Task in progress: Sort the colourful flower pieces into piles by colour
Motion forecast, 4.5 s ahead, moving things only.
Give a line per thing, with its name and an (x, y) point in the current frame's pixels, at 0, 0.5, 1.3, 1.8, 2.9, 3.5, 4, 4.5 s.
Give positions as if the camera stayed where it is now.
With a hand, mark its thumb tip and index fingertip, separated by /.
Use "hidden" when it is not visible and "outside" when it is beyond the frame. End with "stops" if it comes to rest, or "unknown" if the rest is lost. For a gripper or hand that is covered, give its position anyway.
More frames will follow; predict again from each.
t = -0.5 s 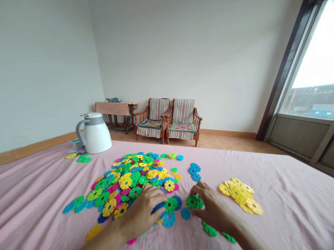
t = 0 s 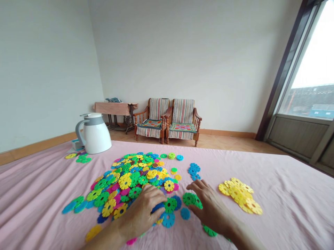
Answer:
green flower piece: (188, 199) (188, 199) (188, 199) hidden (208, 205) hidden hidden hidden
blue flower piece: hidden hidden hidden hidden (193, 202) (193, 202) (182, 198) (200, 178)
left hand: (166, 209)/(171, 206) (166, 211)/(170, 206) (165, 211)/(170, 206) (164, 211)/(169, 206) (164, 211)/(170, 206) (166, 210)/(171, 206) (165, 212)/(169, 207) (162, 229)/(164, 214)
right hand: (192, 204)/(187, 194) (191, 193)/(191, 202) (216, 196)/(212, 201) unknown

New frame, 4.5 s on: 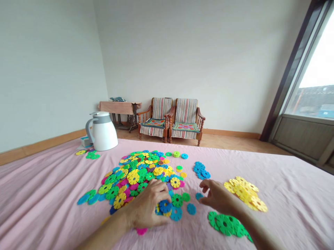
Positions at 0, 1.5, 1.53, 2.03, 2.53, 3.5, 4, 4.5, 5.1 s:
blue flower piece: hidden (174, 206) (174, 205) (173, 199) (170, 190) hidden hidden hidden hidden
left hand: (171, 222)/(172, 208) (167, 194)/(168, 196) (168, 195)/(169, 196) (172, 210)/(180, 192) (172, 197)/(175, 182) (185, 158)/(184, 153) (185, 159)/(184, 155) (185, 156)/(184, 148) (166, 183)/(172, 181)
right hand: (203, 198)/(202, 191) (183, 212)/(181, 206) (183, 209)/(182, 204) (178, 201)/(180, 197) (198, 192)/(197, 192) unknown

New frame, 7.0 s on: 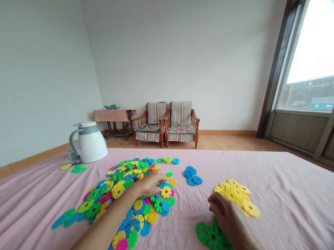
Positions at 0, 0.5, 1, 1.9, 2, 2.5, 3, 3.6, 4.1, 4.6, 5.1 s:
green flower piece: (160, 205) (160, 205) (160, 205) (150, 220) (151, 221) (152, 220) (154, 223) (152, 230) (176, 230) (201, 230) (201, 230)
yellow flower piece: (166, 192) (166, 192) (166, 192) (165, 198) (166, 197) (205, 186) hidden hidden hidden hidden hidden
blue flower piece: (163, 184) (162, 178) (182, 177) stops
left hand: (159, 190)/(169, 186) (161, 179)/(163, 177) (170, 179)/(173, 178) (150, 241)/(153, 216) (150, 239)/(153, 217) (149, 232)/(154, 219) (156, 224)/(163, 224) (147, 242)/(160, 232) unknown
right hand: (212, 205)/(209, 207) (212, 205)/(209, 207) (213, 205)/(210, 206) (170, 200)/(168, 197) (166, 201)/(167, 196) (206, 182)/(204, 183) (242, 179)/(241, 181) (240, 181)/(237, 181) (239, 182)/(237, 182) stops

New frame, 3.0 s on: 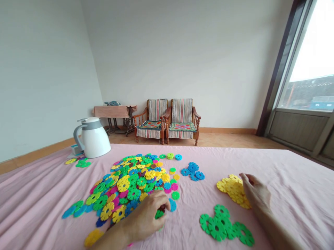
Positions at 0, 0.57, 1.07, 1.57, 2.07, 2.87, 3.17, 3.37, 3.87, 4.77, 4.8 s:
green flower piece: (159, 213) (157, 220) (180, 220) (204, 220) stops
yellow flower piece: hidden hidden hidden hidden hidden (155, 176) (171, 177) (181, 174) (190, 171) stops
left hand: (162, 215)/(169, 214) (154, 230)/(166, 221) unknown
right hand: (243, 174)/(242, 177) (241, 177)/(239, 176) (241, 177)/(238, 177) (240, 176)/(237, 177) (239, 176)/(236, 178) stops

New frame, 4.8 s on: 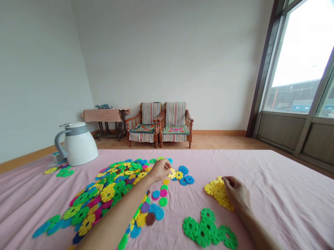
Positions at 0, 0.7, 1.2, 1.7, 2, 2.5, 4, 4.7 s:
yellow flower piece: (172, 173) (182, 178) stops
yellow flower piece: hidden (147, 175) (162, 172) (182, 173) stops
left hand: (169, 171)/(171, 169) (147, 180)/(150, 180) (164, 169)/(163, 173) (162, 172)/(163, 172) (138, 183)/(141, 182) (123, 183)/(127, 182) (93, 242)/(100, 194) (141, 203)/(149, 181)
right hand: (224, 179)/(222, 180) (224, 179)/(222, 180) (224, 179)/(222, 180) (224, 179)/(221, 180) (221, 180)/(219, 177) (155, 221)/(148, 214) (167, 205)/(162, 206) (166, 203)/(163, 209)

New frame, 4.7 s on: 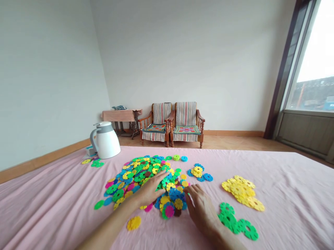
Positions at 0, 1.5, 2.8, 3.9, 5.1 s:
left hand: (163, 191)/(169, 173) (163, 187)/(167, 189) (163, 187)/(167, 189) (163, 188)/(167, 189) (159, 199)/(166, 188)
right hand: (187, 193)/(184, 198) (183, 177)/(181, 181) (199, 172)/(197, 173) (192, 176)/(192, 173) (186, 189)/(182, 188)

